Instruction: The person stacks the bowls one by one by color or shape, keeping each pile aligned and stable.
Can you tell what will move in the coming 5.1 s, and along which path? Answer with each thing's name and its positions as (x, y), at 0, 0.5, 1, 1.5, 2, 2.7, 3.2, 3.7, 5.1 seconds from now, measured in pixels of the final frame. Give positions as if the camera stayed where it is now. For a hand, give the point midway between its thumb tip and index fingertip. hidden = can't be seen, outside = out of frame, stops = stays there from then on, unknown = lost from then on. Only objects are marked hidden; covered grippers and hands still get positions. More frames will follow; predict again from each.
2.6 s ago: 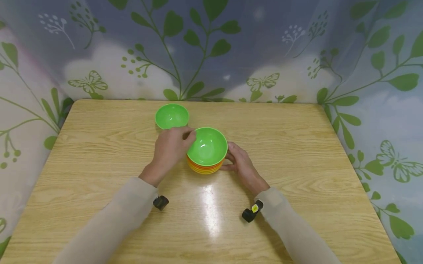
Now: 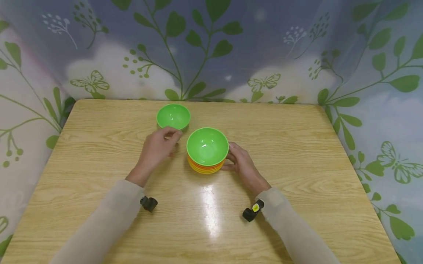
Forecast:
left hand: (183, 133) (176, 128) (169, 122) (163, 119) stops

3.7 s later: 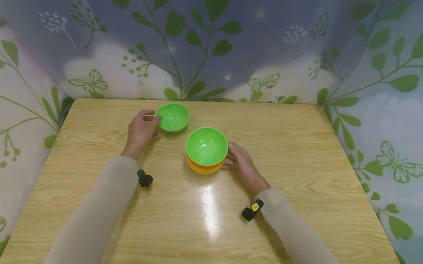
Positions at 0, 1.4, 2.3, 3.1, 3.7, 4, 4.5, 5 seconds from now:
green plastic bowl: (172, 118) (172, 118) (175, 120) (175, 117) (179, 116) (181, 114) (186, 113) (189, 114)
left hand: (160, 115) (161, 117) (163, 118) (163, 114) (168, 112) (170, 110) (175, 108) (177, 109)

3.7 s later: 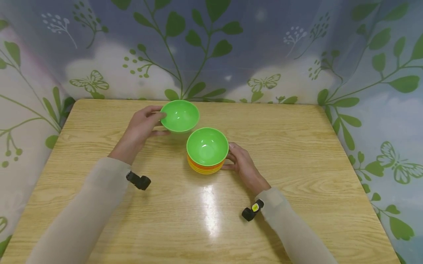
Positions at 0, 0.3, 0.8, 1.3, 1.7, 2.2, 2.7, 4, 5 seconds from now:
green plastic bowl: (180, 116) (181, 114) (187, 113) (189, 115) (193, 120) (197, 125) (199, 130) (203, 141) (206, 144)
left hand: (169, 112) (170, 110) (175, 108) (178, 109) (182, 114) (186, 117) (189, 121) (195, 127) (197, 130)

